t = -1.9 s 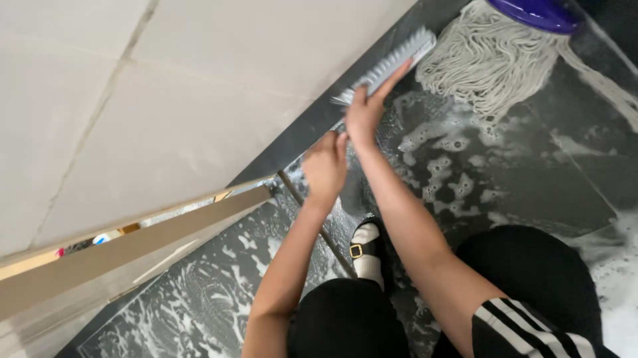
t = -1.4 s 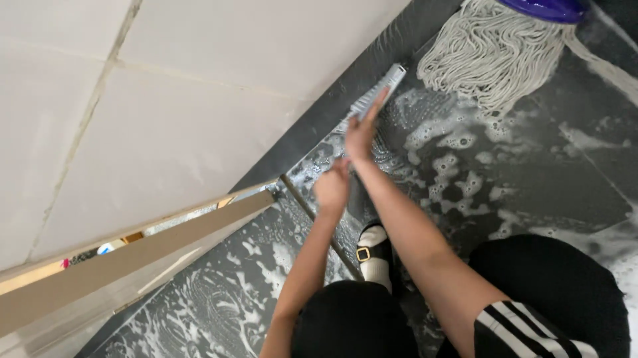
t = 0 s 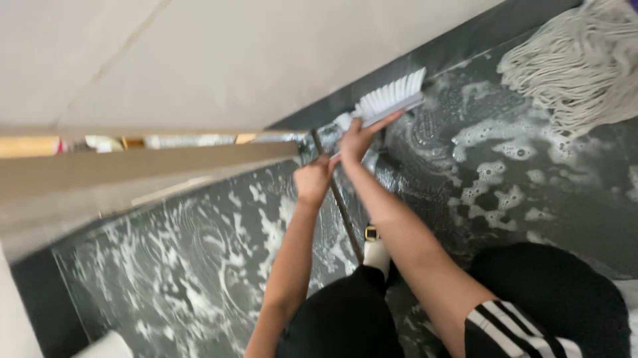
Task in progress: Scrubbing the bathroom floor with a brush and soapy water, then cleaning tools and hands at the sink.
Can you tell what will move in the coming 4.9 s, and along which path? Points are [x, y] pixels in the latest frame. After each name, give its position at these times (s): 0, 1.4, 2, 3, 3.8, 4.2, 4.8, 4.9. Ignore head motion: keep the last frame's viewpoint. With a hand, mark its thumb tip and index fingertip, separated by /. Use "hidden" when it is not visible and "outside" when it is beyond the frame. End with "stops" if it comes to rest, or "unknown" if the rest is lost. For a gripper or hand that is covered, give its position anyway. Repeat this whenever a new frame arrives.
grey scrub brush with white bristles: [379, 106] [450, 57] outside outside hidden hidden hidden hidden
left hand: [337, 159]/[325, 164] [378, 123]/[363, 125] [507, 55]/[484, 68] [536, 70]/[521, 85] unknown
right hand: [359, 114]/[406, 108] [418, 75]/[492, 66] outside outside unknown

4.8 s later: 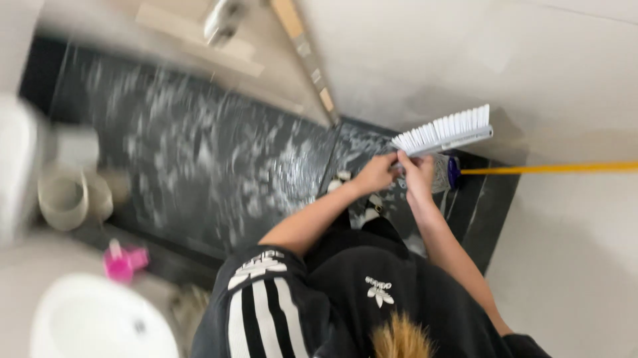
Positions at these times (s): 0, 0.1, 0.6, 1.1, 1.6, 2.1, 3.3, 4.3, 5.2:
grey scrub brush with white bristles: [434, 139] [407, 138] [233, 162] [100, 222] [120, 312] [144, 345] stops
pink plastic water dipper: [123, 263] [123, 263] [123, 263] [123, 263] [123, 263] [123, 263] [139, 262] [18, 322] [95, 347]
left hand: [402, 170]/[403, 158] [382, 177]/[382, 166] [261, 187]/[261, 183] [120, 241]/[133, 240] [134, 319]/[142, 319] [92, 309]/[88, 321] [156, 252]/[162, 262] [13, 307]/[33, 292] outside/[114, 342]
right hand: [402, 151]/[407, 148] [378, 157]/[384, 153] [248, 185]/[247, 182] [116, 233]/[116, 224] [114, 313]/[109, 298] [79, 308]/[81, 308] [126, 245]/[129, 246] [23, 295]/[32, 297] outside

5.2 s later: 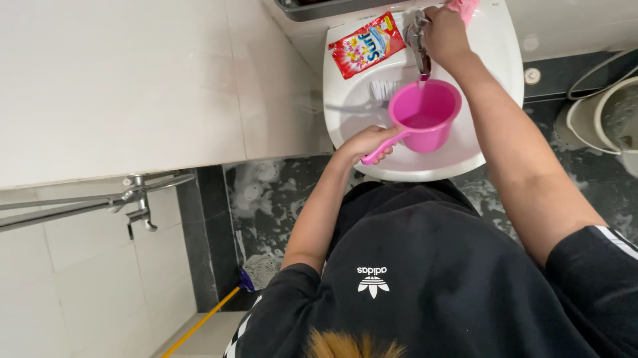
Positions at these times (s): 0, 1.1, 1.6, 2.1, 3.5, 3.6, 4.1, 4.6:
grey scrub brush with white bristles: [381, 97] [381, 97] [381, 97] [381, 97] [428, 83] [437, 83] [414, 94] [387, 24]
pink plastic water dipper: [423, 116] [445, 116] [454, 106] stops
chrome faucet lever: [420, 21] outside stops
left hand: [402, 125]/[396, 148] [403, 119]/[385, 134] [406, 112]/[389, 129] [394, 100]/[381, 86] [416, 75]/[394, 95] [424, 73]/[405, 91] [391, 82]/[371, 80] [370, 16]/[349, 17]
right hand: [431, 25]/[428, 20] [420, 66]/[412, 72] [434, 78]/[427, 80] [434, 81]/[433, 78] [474, 70]/[477, 52] [482, 70]/[488, 51] [463, 72]/[460, 66] [460, 32]/[460, 29]

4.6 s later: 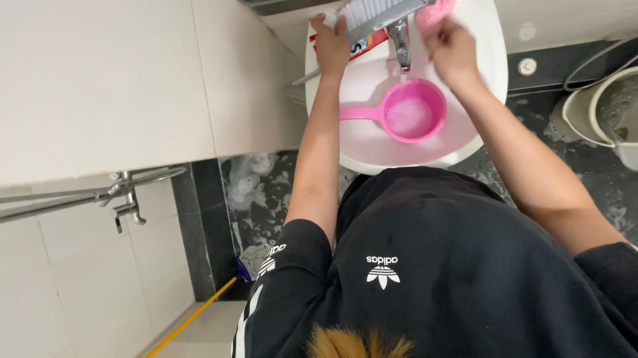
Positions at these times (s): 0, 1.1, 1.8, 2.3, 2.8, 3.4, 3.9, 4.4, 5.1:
grey scrub brush with white bristles: [364, 22] [343, 46] stops
pink plastic water dipper: [411, 111] [411, 111] [411, 111] [411, 111] [411, 111] [411, 111] [411, 111] [402, 94] [402, 89]
left hand: [343, 16]/[323, 16] [315, 47]/[301, 40] [399, 94]/[399, 87] [401, 85]/[405, 82] [391, 95]/[398, 77] [409, 83]/[412, 75] [379, 83]/[377, 69] [377, 92]/[365, 88] [399, 118]/[389, 127]
right hand: [429, 34]/[430, 31] [408, 66]/[403, 59] [414, 80]/[409, 77] [415, 82]/[407, 80] [408, 80]/[401, 77] [420, 71]/[411, 65] [407, 83]/[398, 77] [430, 65]/[423, 59] [439, 17]/outside

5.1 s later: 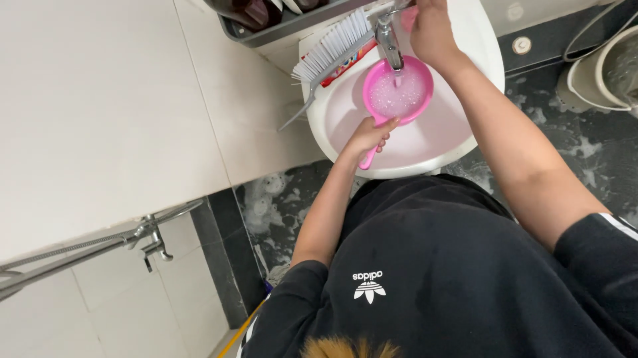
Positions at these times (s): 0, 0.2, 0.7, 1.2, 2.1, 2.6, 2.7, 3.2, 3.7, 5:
pink plastic water dipper: [397, 92] [397, 101] [497, 130] outside outside outside outside outside outside [589, 125]
chrome faucet lever: [390, 12] [386, 27] [411, 33] stops
left hand: [400, 120]/[392, 129] [400, 128]/[394, 137] [481, 169]/[467, 159] outside outside outside outside outside outside [561, 170]/[550, 171]
right hand: [423, 19]/[410, 1] [400, 45]/[399, 42] [525, 130]/[505, 119] outside outside outside outside outside outside outside

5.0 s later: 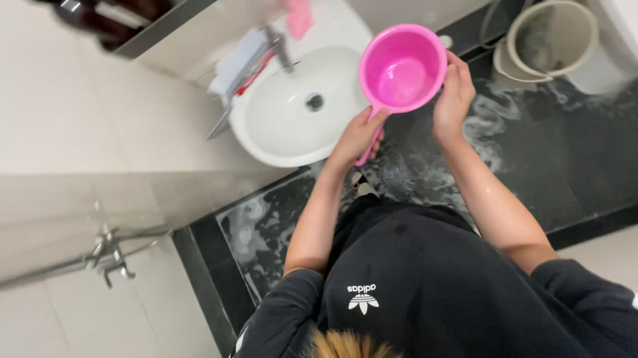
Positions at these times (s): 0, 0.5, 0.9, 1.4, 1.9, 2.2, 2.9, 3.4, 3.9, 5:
pink plastic water dipper: [402, 71] [311, 90] [312, 77] [311, 85] [320, 92] [320, 92] [316, 85] [315, 80] [315, 88] [315, 88]
chrome faucet lever: [272, 37] [272, 37] [269, 15] [254, 5] [254, 5] [254, 5] [254, 5] [254, 5] hidden hidden
left hand: [385, 111]/[387, 116] [298, 109]/[306, 116] [291, 95]/[288, 101] [288, 99]/[291, 103] [308, 92]/[305, 85] [324, 74]/[322, 67] [298, 95]/[288, 82] [298, 92]/[285, 80] [314, 79]/[311, 75] [280, 87]/[276, 83]
right hand: [453, 65]/[445, 52] [277, 45]/[276, 30] [281, 15]/[280, 14] [309, 42]/[308, 46] [305, 69]/[296, 65] [306, 58]/[299, 56] [328, 112]/[330, 114] [324, 92]/[316, 84] [307, 56]/[297, 54] [301, 79]/[298, 80]

